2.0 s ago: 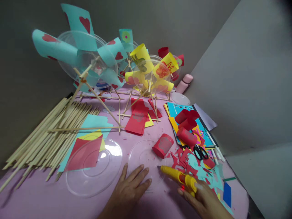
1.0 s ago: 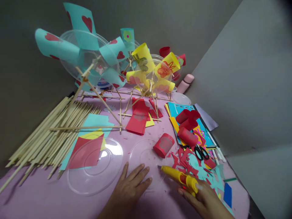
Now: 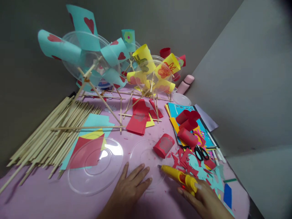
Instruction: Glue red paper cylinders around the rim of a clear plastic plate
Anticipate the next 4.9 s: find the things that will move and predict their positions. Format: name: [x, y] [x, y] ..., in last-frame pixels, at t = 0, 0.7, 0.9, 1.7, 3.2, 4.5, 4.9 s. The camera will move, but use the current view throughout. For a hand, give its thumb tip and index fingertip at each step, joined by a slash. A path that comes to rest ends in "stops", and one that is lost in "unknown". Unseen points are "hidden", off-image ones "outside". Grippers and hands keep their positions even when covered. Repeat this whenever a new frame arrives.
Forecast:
yellow hot glue gun: [184, 179] [188, 182] [189, 183] [185, 180] stops
right hand: [177, 189]/[177, 189] [181, 192]/[182, 193] [183, 194]/[183, 197] [178, 191]/[179, 193] [181, 192]/[182, 195] stops

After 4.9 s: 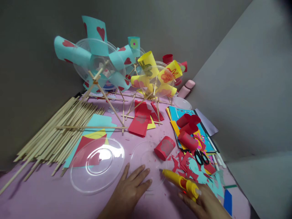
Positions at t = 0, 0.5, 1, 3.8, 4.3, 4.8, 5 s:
yellow hot glue gun: [186, 184] [191, 187] [185, 183] [218, 186] stops
red paper cylinder: [188, 141] [188, 141] [188, 141] [180, 187] [174, 212] [175, 191] [173, 180]
left hand: [144, 186]/[150, 183] [142, 185]/[150, 182] [142, 186]/[151, 182] outside/[159, 173] outside/[161, 183] [156, 205]/[157, 177] [151, 196]/[157, 180]
right hand: [179, 194]/[182, 198] [185, 198]/[185, 200] [178, 194]/[180, 195] [199, 199]/[191, 201] unknown

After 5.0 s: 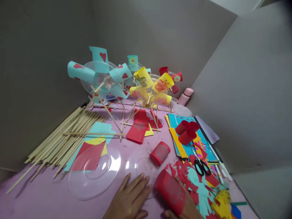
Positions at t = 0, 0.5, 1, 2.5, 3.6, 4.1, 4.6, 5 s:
red paper cylinder: [170, 191] [167, 188] stops
left hand: [146, 206]/[151, 189] [140, 196]/[146, 194] [140, 193]/[146, 192] stops
right hand: [164, 215]/[160, 192] [164, 200]/[162, 186] [198, 204]/[195, 193] [171, 197]/[165, 184] [167, 198]/[160, 184] [165, 195]/[162, 178] unknown

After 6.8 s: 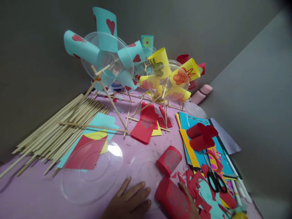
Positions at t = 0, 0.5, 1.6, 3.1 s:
left hand: [143, 206]/[149, 205] [143, 209]/[148, 205] [145, 215]/[149, 204] [142, 207]/[148, 202]
right hand: [198, 218]/[200, 211] [195, 218]/[193, 206] unknown

